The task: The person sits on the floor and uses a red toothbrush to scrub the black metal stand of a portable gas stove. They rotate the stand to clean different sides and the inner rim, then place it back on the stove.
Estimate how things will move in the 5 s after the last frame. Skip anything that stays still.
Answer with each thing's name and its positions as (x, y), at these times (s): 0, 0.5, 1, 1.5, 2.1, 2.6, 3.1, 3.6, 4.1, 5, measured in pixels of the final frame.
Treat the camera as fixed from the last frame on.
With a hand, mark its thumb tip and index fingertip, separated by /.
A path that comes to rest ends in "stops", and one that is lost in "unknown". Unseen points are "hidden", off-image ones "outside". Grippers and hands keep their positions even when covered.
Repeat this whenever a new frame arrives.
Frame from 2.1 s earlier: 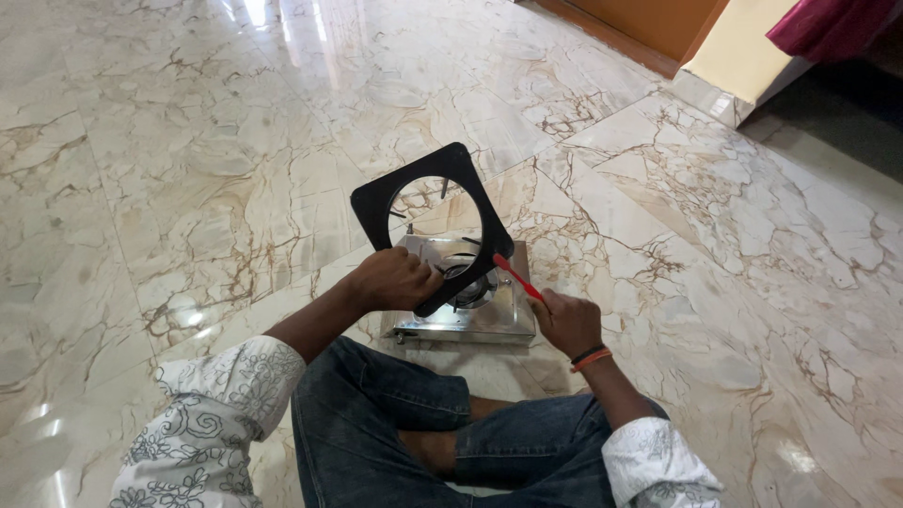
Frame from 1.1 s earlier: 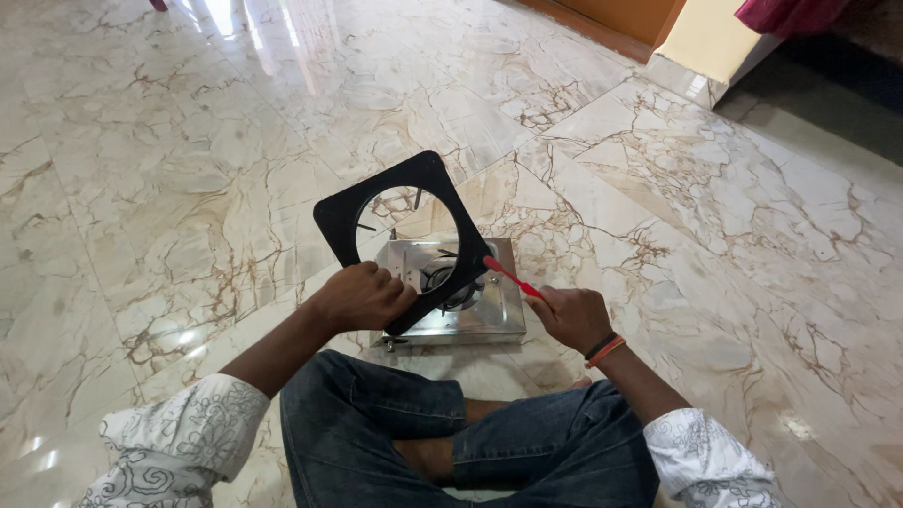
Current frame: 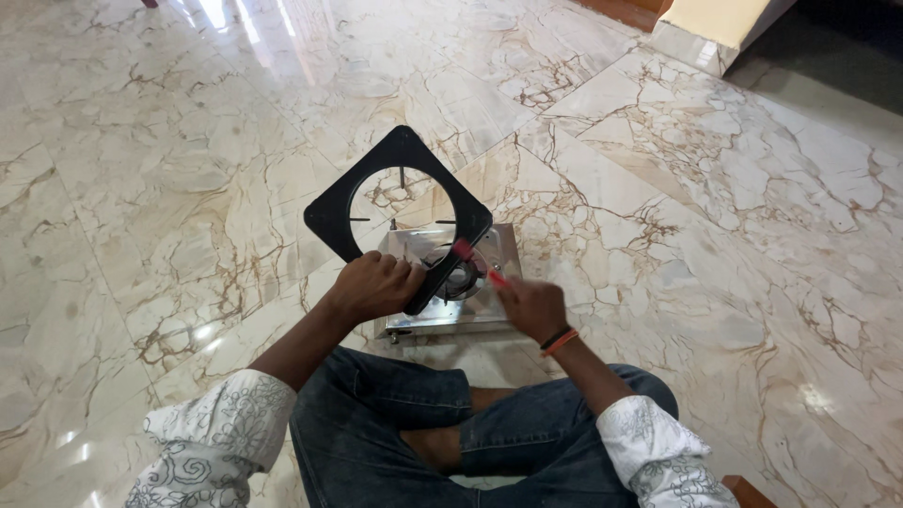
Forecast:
black square metal stove stand: (399, 219) (401, 219) (406, 219) (404, 219) (407, 223) (396, 232) (398, 222) (396, 217) (449, 228) (383, 256)
red toothbrush: (491, 274) (488, 268) (455, 313) (491, 266) (479, 288) (494, 262) (456, 302) (444, 312) (511, 216) (477, 233)
left hand: (414, 281)/(408, 269) (411, 278)/(401, 269) (419, 282)/(405, 274) (415, 281)/(400, 279) (416, 283)/(403, 277) (406, 283)/(398, 274) (408, 280)/(399, 272) (414, 271)/(402, 271) (470, 276)/(469, 259) (343, 266)/(362, 298)
right hand: (494, 285)/(507, 295) (491, 281)/(504, 290) (469, 316)/(480, 317) (490, 288)/(503, 298) (490, 286)/(504, 294) (489, 282)/(499, 292) (465, 315)/(472, 319) (453, 331)/(471, 346) (519, 223)/(502, 245) (477, 250)/(489, 265)

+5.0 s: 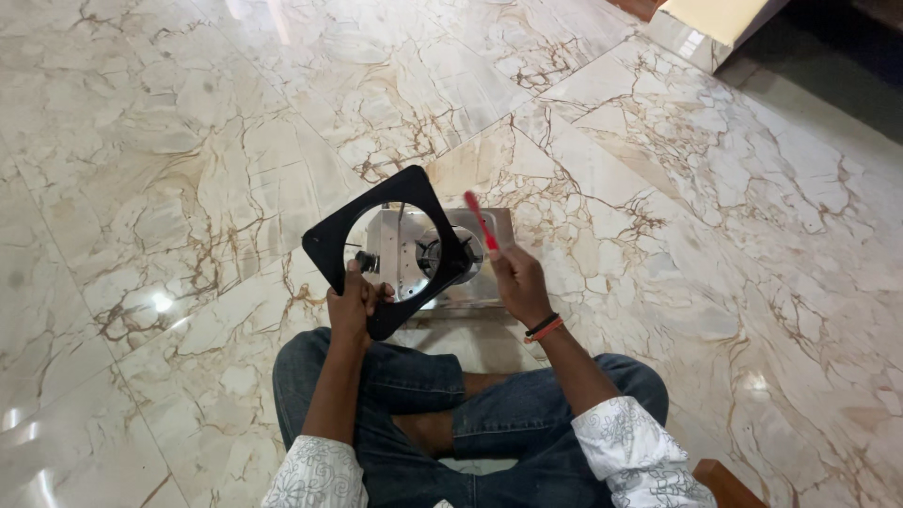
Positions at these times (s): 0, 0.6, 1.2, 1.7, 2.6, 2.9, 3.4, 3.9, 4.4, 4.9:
black square metal stove stand: (388, 253) (373, 252) (357, 248) (357, 246) (355, 244) (351, 245) (352, 246) (354, 249) (352, 248) (362, 250)
red toothbrush: (488, 236) (457, 256) (446, 271) (430, 279) (430, 291) (430, 285) (400, 329) (428, 301) (406, 325) (418, 314)
left hand: (346, 262)/(364, 295) (310, 272)/(345, 297) (298, 273)/(337, 292) (302, 277)/(339, 297) (300, 270)/(337, 289) (293, 275)/(330, 293) (292, 271)/(327, 293) (292, 275)/(327, 295) (297, 271)/(331, 292) (302, 269)/(335, 291)
right hand: (489, 254)/(497, 269) (463, 270)/(474, 288) (447, 279)/(448, 295) (428, 293)/(414, 320) (426, 306)/(429, 315) (422, 312)/(425, 323) (407, 334)/(417, 338) (418, 325)/(426, 334) stops

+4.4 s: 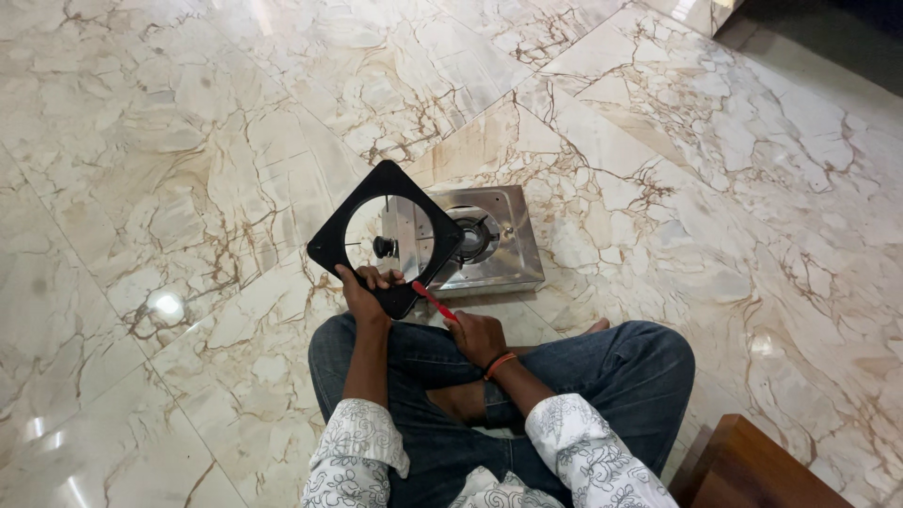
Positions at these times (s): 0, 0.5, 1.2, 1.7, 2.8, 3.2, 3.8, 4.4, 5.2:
red toothbrush: (443, 309) (454, 298) (455, 302) (460, 295) (445, 313) (469, 278) (456, 288) (473, 269) (460, 288)
right hand: (450, 314)/(459, 321) (455, 310)/(462, 318) (460, 311)/(467, 316) (458, 311)/(466, 316) (456, 313)/(464, 315) (466, 303)/(470, 307) (458, 305)/(464, 309) (473, 288)/(475, 291) (459, 304)/(469, 313)

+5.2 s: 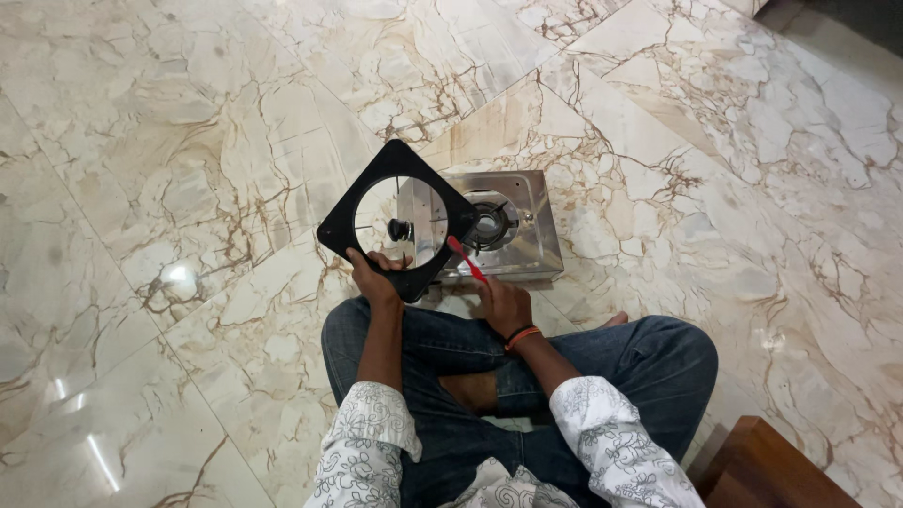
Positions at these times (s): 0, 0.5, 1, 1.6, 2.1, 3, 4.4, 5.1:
red toothbrush: (474, 270) (454, 294) (449, 300) (454, 296) (448, 296) (472, 279) (485, 268) (460, 285)
right hand: (472, 286)/(481, 295) (460, 304)/(472, 310) (459, 304)/(469, 310) (453, 316)/(466, 322) (448, 317)/(463, 324) (475, 288)/(481, 293) (479, 288)/(482, 294) (461, 298)/(472, 306)

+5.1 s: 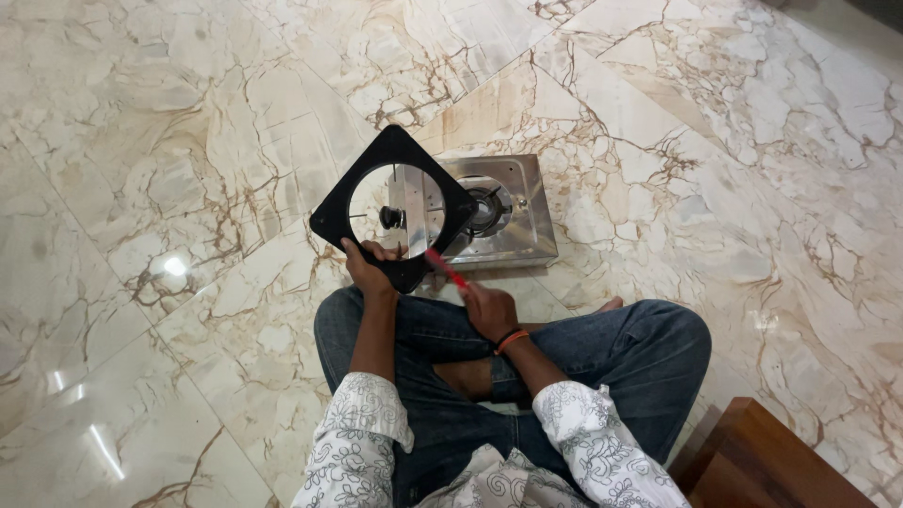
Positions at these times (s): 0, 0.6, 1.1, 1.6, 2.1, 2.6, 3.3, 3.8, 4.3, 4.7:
black square metal stove stand: (395, 210) (393, 206) (394, 206) (400, 212) (404, 213) (408, 216) (431, 226) (413, 221) (398, 217) (403, 218)
red toothbrush: (456, 278) (442, 287) (439, 289) (463, 277) (473, 267) (477, 266) (493, 252) (481, 263) (473, 269) (481, 261)
left hand: (340, 241)/(374, 254) (339, 242)/(372, 255) (340, 242)/(374, 256) (342, 246)/(377, 260) (347, 242)/(381, 261) (351, 240)/(384, 259) (376, 236)/(402, 259) (359, 239)/(390, 258) (344, 244)/(378, 261) (350, 242)/(382, 258)
right hand: (457, 291)/(468, 299) (444, 309)/(456, 313) (443, 310)/(457, 317) (463, 296)/(466, 298) (475, 284)/(481, 293) (479, 278)/(485, 289) (495, 269)/(494, 271) (483, 278)/(485, 289) (475, 283)/(480, 293) (484, 277)/(482, 281)

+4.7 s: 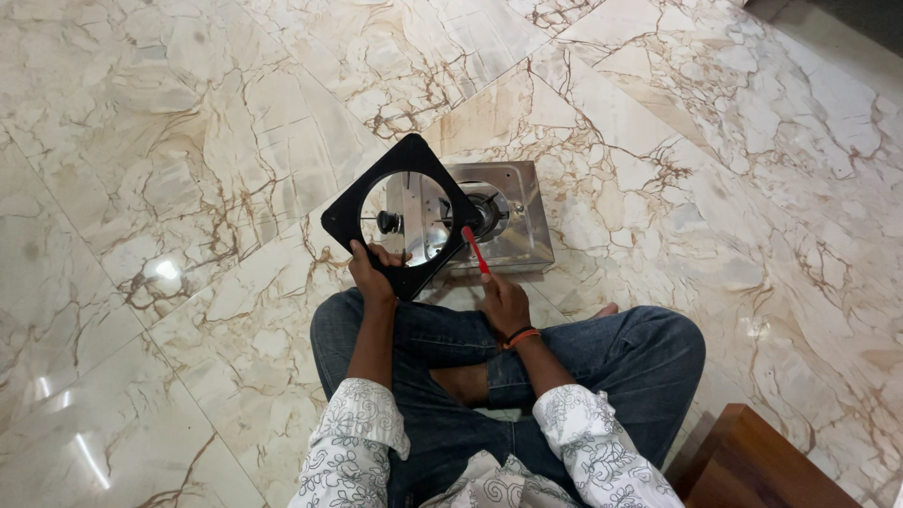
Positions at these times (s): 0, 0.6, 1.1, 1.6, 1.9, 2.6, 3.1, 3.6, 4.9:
red toothbrush: (481, 261) (459, 276) (441, 295) (480, 260) (481, 261) (482, 261) (462, 272) (446, 286) (460, 277)
right hand: (485, 276)/(482, 281) (464, 290)/(466, 299) (449, 305)/(459, 314) (484, 273)/(490, 288) (484, 272)/(488, 284) (481, 274)/(488, 287) (464, 287)/(468, 292) (456, 296)/(466, 301) (463, 294)/(466, 297)

